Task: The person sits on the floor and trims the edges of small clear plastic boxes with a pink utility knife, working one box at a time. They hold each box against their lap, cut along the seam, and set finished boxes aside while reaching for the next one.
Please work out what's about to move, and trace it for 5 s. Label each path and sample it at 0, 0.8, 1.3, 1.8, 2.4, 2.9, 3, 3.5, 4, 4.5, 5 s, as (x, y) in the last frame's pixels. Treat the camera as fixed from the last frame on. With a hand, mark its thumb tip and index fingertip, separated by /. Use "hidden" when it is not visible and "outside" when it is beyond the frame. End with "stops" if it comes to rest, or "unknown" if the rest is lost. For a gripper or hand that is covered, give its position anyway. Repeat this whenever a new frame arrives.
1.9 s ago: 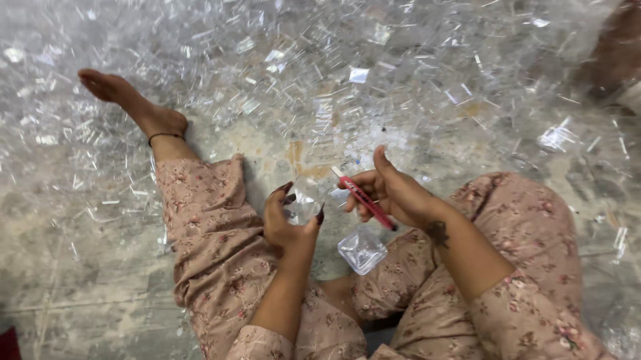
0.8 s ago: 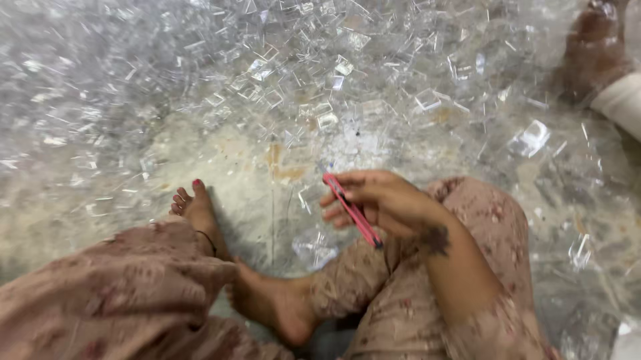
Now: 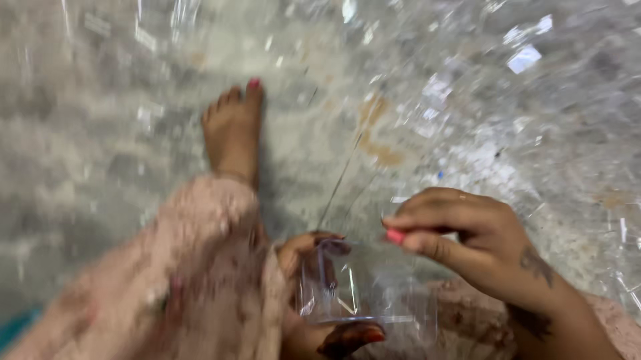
pink utility knife: (397, 237) (439, 242) (425, 246) (419, 255) (434, 275) (466, 299) (471, 300) (458, 283) (424, 277) (402, 286) (398, 280)
small clear plastic box: (339, 285) (313, 335) (314, 336) (305, 324) (309, 316) (309, 316) (309, 317) (310, 317) (311, 317) (325, 331) (331, 345)
left hand: (258, 89)/(244, 92) (256, 73)/(242, 66) (256, 80)/(243, 74) (255, 80)/(235, 81) (255, 84)/(247, 77) (256, 82)/(249, 74) (255, 83)/(250, 74) (257, 83)/(249, 75) (258, 81)/(247, 74) (261, 77)/(243, 73) (261, 76)/(247, 70)
right hand: (410, 238)/(393, 218) (435, 243)/(413, 232) (498, 170)/(389, 197) (483, 179)/(382, 210) (466, 191)/(376, 234) (451, 217)/(390, 264) (452, 217)/(405, 278) (443, 219)/(399, 281) (425, 242)/(381, 249) (400, 301)/(372, 273) (385, 307)/(364, 284)

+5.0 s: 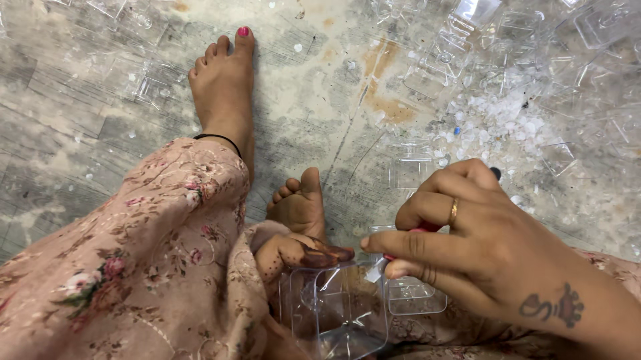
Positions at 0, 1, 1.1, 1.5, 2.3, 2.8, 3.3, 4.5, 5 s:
pink utility knife: (406, 245) (419, 257) (419, 255) (461, 192) (405, 203) (409, 201) (401, 126) (402, 210) (402, 224)
small clear plastic box: (335, 310) (336, 329) (336, 328) (345, 262) (398, 282) (415, 304) stops
small clear plastic box: (409, 167) (409, 167) (409, 167) (409, 167) (409, 167) (409, 167) (409, 167) (341, 243) (339, 260)
left hand: (254, 26)/(239, 20) (251, 25)/(243, 14) (251, 28)/(244, 17) (252, 25)/(241, 20) (246, 37)/(244, 27) (248, 33)/(242, 29) (248, 30)/(243, 24) stops
right hand: (391, 273)/(368, 249) (406, 297)/(385, 283) (396, 302)/(380, 285) (440, 305)/(409, 182) (417, 299)/(399, 186) (445, 227)/(403, 182) (382, 188)/(392, 113) (413, 235)/(391, 198) (409, 230)/(390, 217)

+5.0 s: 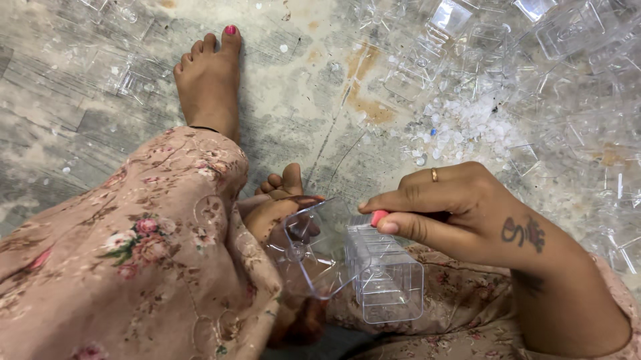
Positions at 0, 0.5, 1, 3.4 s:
pink utility knife: (381, 218) (384, 182) (348, 210) (461, 184)
small clear plastic box: (319, 248) (316, 240) (310, 228) (438, 196)
left hand: (237, 24)/(232, 16) (242, 14)/(224, 17) (239, 23)/(233, 13) (271, 61)/(273, 38)
right hand: (387, 224)/(370, 212) (390, 190)/(382, 186) (362, 216)/(356, 201) (438, 258)/(439, 135)

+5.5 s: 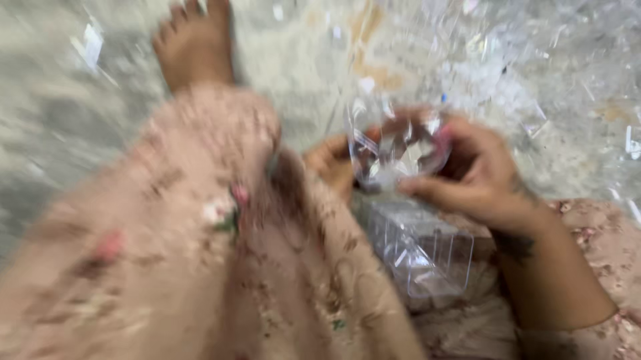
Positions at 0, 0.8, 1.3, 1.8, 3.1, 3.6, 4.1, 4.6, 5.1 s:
pink utility knife: (446, 135) (376, 73) (415, 112) hidden (395, 140) (395, 137) (401, 132) (418, 127) (426, 130)
small clear plastic box: (397, 145) (339, 75) (334, 61) (387, 122) (344, 103) (341, 106) (343, 102) (334, 96) (393, 119)
left hand: outside (301, 52)/(273, 11) (340, 49)/outside (415, 126)/(395, 67) (354, 128)/(354, 60) (338, 139)/(349, 60) (332, 134)/(346, 56) (335, 139)/(341, 54) (398, 152)/(407, 62)
right hand: (400, 180)/(411, 146) (330, 105)/(363, 83) (416, 119)/(391, 100) (369, 182)/(382, 149) (362, 153)/(397, 161) (361, 159)/(399, 154) (366, 151)/(399, 147) (377, 135)/(390, 116) (393, 118)/(385, 107)

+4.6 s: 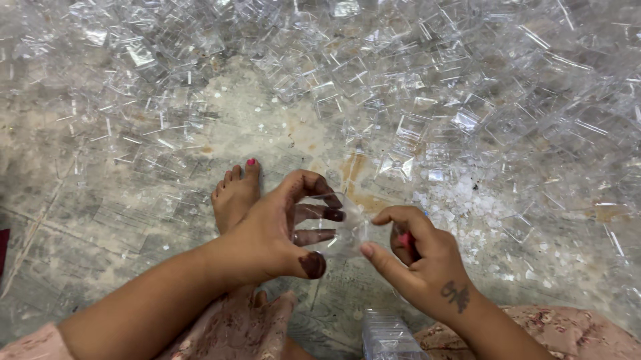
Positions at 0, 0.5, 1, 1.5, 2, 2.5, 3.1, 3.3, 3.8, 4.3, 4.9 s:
pink utility knife: (405, 241) (416, 242) (426, 242) (424, 240) (420, 259) (433, 265) (448, 271) (454, 286) (407, 259) (387, 249) (389, 252)
small clear plastic box: (329, 224) (382, 236) (375, 218) (378, 218) (336, 224) (347, 267) (370, 267) (375, 279) (333, 232) (338, 227) (338, 234)
left hand: (323, 263)/(331, 195) (367, 275)/(375, 201) (372, 260)/(363, 187) (377, 253)/(369, 190) (343, 214)/(345, 180) (341, 321)/(358, 230) (377, 337)/(375, 243) (366, 349)/(383, 247) (342, 286)/(333, 199) (330, 283)/(349, 198) (332, 292)/(356, 201)
right hand: (370, 250)/(381, 232) (392, 229)/(387, 218) (393, 241)/(388, 224) (395, 236)/(392, 221) (406, 226)/(389, 212) (384, 245)/(393, 234) (401, 245)/(419, 244) (407, 261)/(429, 259) (404, 236)/(378, 228) (387, 260)/(377, 220) (389, 262)/(380, 225)

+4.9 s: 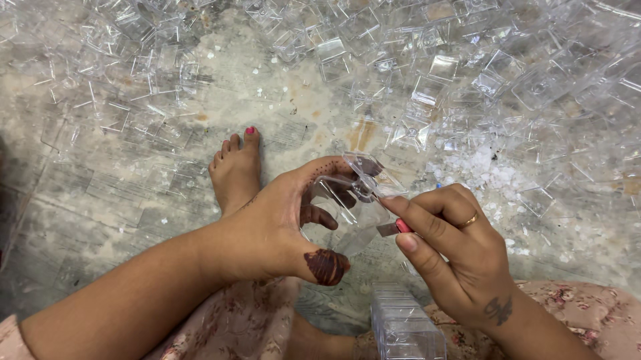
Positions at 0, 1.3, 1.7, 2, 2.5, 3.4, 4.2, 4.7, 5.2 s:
pink utility knife: (403, 227) (403, 230) (401, 229) (401, 226) (440, 195) (435, 183) (399, 208) (394, 226) (393, 222)
small clear plastic box: (348, 208) (352, 218) (352, 219) (353, 216) (397, 186) (399, 178) (376, 202) (360, 212) (362, 212)
left hand: (342, 271)/(366, 173) (344, 289)/(379, 177) (345, 289)/(373, 173) (345, 289)/(371, 171) (391, 248)/(390, 149) (398, 226)/(393, 170) (387, 250)/(372, 191) (370, 264)/(361, 209) (372, 268)/(366, 209)
right hand: (401, 237)/(393, 199) (406, 241)/(396, 217) (407, 241)/(396, 210) (407, 237)/(398, 209) (441, 201)/(429, 176) (431, 186)/(411, 164) (415, 217)/(399, 205) (405, 233)/(387, 225) (400, 229)/(383, 222)

